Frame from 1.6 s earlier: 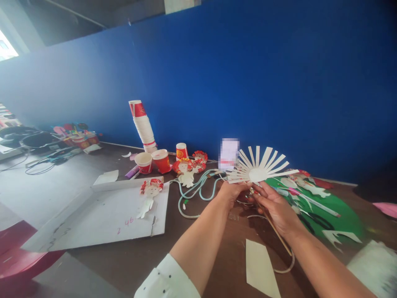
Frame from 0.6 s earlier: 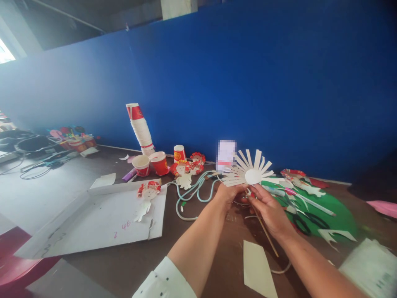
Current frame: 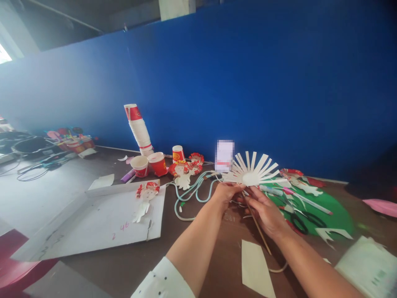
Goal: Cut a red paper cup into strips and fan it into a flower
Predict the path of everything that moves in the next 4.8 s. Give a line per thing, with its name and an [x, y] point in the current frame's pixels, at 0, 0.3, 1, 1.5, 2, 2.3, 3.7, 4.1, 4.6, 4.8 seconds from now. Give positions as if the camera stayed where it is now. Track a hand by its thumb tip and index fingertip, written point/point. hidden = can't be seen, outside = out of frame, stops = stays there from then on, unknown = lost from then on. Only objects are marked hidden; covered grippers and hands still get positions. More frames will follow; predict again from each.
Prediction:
right hand: [244, 196]/[241, 181] [242, 196]/[241, 182] [244, 194]/[243, 181] [243, 194]/[242, 180] [244, 194]/[244, 184] [245, 194]/[243, 186] stops

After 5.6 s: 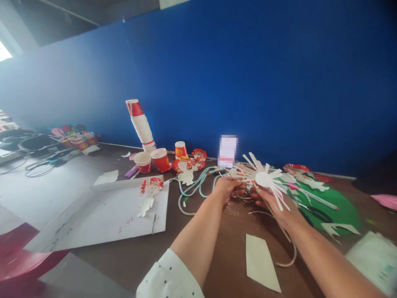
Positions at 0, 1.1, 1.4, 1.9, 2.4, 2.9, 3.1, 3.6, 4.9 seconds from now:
thin wooden stick: [274, 219] [270, 217] [267, 218] [268, 219] [271, 221] [271, 221] [270, 221] [270, 221] [264, 223]

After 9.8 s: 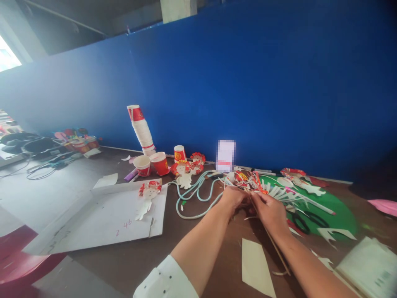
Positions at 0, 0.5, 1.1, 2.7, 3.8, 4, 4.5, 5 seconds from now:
right hand: [252, 192]/[249, 196] [254, 192]/[251, 194] [253, 192]/[250, 193] [246, 196]/[246, 196] stops

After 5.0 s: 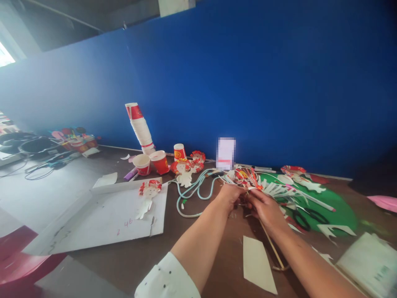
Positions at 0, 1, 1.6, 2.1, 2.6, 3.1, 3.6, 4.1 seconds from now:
right hand: [246, 194]/[245, 196] [246, 195]/[245, 186] [247, 193]/[245, 184] [247, 193]/[245, 189] [254, 186]/[249, 187] [254, 188]/[251, 189] [251, 191]/[250, 190] [248, 193]/[248, 190]

